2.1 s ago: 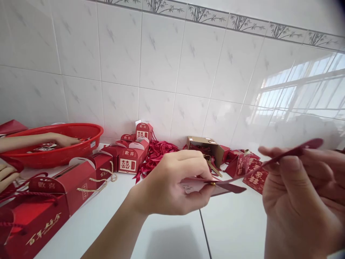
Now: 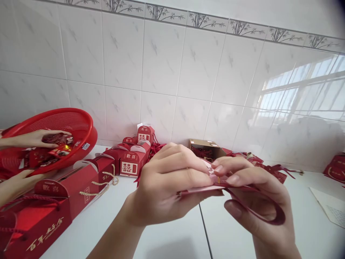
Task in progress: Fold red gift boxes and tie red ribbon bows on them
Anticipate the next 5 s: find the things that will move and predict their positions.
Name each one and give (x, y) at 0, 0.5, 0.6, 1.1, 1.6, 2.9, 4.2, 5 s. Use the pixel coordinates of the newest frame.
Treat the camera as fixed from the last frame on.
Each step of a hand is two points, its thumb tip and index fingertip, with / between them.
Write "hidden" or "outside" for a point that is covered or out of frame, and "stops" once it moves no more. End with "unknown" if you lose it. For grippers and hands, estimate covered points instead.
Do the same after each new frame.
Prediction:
red favor bag with wedding couple picture: (205, 187) (210, 181) (211, 182) (203, 179) (196, 186) (297, 176) stops
red double-happiness gift box: (132, 162) (132, 162) (132, 162) (132, 162) (132, 162) hidden (143, 130) (156, 138)
left hand: (223, 191)/(222, 191) (213, 180)/(214, 188) (212, 178)/(214, 186) (213, 175)/(205, 178) (208, 169)/(195, 173) unknown
right hand: (220, 202)/(229, 187) (213, 190)/(215, 176) (213, 190)/(213, 177) (214, 177)/(207, 175) (211, 181)/(206, 163) (245, 148)/(247, 141) (190, 188)/(183, 182) (265, 143)/(275, 138)

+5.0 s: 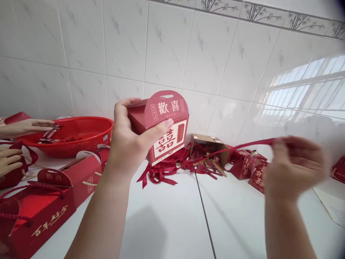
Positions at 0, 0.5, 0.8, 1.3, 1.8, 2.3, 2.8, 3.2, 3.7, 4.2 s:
red double-happiness gift box: (161, 129) (198, 137) (213, 137) (215, 140) (216, 140) (227, 149) (226, 150) (218, 152) (205, 144) (228, 159)
red satin ribbon: (251, 144) (271, 190) (243, 204) (241, 204) (243, 204) (236, 203) (235, 206) (232, 204) (215, 169) (251, 181)
left hand: (169, 123)/(143, 103) (208, 150)/(180, 115) (217, 158)/(190, 112) (217, 160)/(192, 113) (217, 160)/(191, 113) (224, 171)/(212, 119) (221, 171)/(216, 121) (214, 172)/(215, 126) (207, 164)/(201, 121) (223, 185)/(219, 127)
right hand: (279, 140)/(289, 135) (292, 154)/(295, 148) (244, 154)/(239, 135) (246, 153)/(244, 133) (245, 154)/(242, 135) (242, 156)/(234, 135) (240, 160)/(228, 144) (239, 165)/(231, 167) (296, 162)/(285, 157) (307, 164)/(311, 145)

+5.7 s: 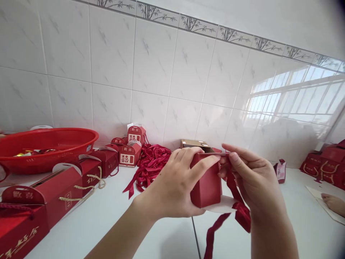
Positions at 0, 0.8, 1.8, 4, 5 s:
red double-happiness gift box: (206, 181) (200, 178) (180, 195) (176, 218) (176, 218)
red satin ribbon: (240, 210) (227, 201) (207, 171) (200, 184) (196, 186)
left hand: (210, 204)/(219, 159) (208, 197)/(213, 160) (171, 208)/(189, 172) (147, 150)/(146, 151) (144, 125)/(147, 124)
right hand: (228, 153)/(222, 146) (217, 153)/(216, 159) (237, 144)/(236, 151) (237, 146)/(250, 136) (229, 144)/(228, 146)

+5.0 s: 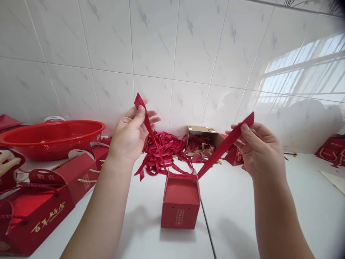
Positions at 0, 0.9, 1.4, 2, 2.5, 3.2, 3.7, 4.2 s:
red double-happiness gift box: (181, 204) (181, 204) (181, 204) (181, 204) (181, 204) (181, 220) (176, 229) (180, 232)
red satin ribbon: (205, 169) (197, 149) (191, 151) (188, 154) (181, 180) (180, 191) (178, 198) (178, 198)
left hand: (146, 105)/(150, 105) (198, 144)/(184, 138) (191, 139)/(188, 135) (166, 143)/(166, 136) (135, 189)/(140, 189) (175, 195)/(174, 183) (170, 200)/(158, 190) (172, 205)/(164, 194)
right hand: (244, 125)/(242, 128) (202, 144)/(196, 143) (202, 148)/(194, 147) (223, 146)/(218, 147) (239, 194)/(232, 189) (181, 201)/(184, 198) (208, 185)/(210, 186) (190, 199)/(192, 195)

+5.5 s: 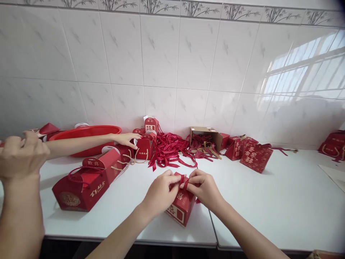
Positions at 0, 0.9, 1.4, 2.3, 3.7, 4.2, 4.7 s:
red double-happiness gift box: (181, 203) (182, 205) (181, 202) (180, 201) (295, 163) stops
red satin ribbon: (184, 183) (186, 183) (183, 184) (181, 185) (292, 151) stops
red gift box with gold rope handle: (144, 149) (144, 149) (144, 149) (144, 149) (147, 148) (169, 177) (171, 192)
red satin ribbon: hidden hidden hidden hidden hidden (183, 180) (188, 174)
left hand: (180, 183)/(184, 190) (180, 185)/(186, 191) (173, 179)/(173, 183) (165, 177)/(162, 184) (145, 154)/(142, 151) (162, 186)/(165, 181) (155, 175)/(164, 182)
right hand: (183, 183)/(185, 192) (189, 191)/(189, 189) (196, 186)/(199, 185) (200, 187)/(193, 173) (197, 169)/(203, 155) (185, 178)/(181, 178) (201, 175)/(195, 163)

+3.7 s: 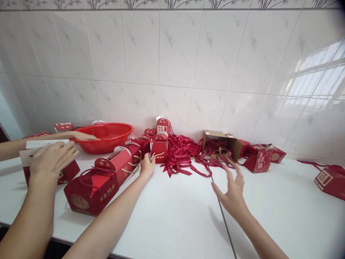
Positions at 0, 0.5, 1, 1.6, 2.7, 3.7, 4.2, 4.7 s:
red gift box with gold rope handle: (158, 150) (185, 191) (189, 215) (188, 223) (188, 223) (188, 223) (188, 223) (186, 210)
red satin ribbon: hidden (198, 192) (206, 189) (209, 188) (202, 187) (182, 171) (189, 167) (186, 186)
left hand: (156, 155)/(153, 153) (175, 198)/(177, 191) (169, 186)/(177, 192) (156, 164)/(155, 170) (169, 149)/(173, 157) (177, 149)/(181, 174) (184, 173)/(185, 169) unknown
right hand: (214, 182)/(222, 165) (201, 191)/(195, 189) (224, 194)/(215, 177) (257, 180)/(248, 180) (247, 160)/(241, 159) (195, 165)/(185, 166) (205, 162)/(193, 158) (238, 179)/(238, 188)

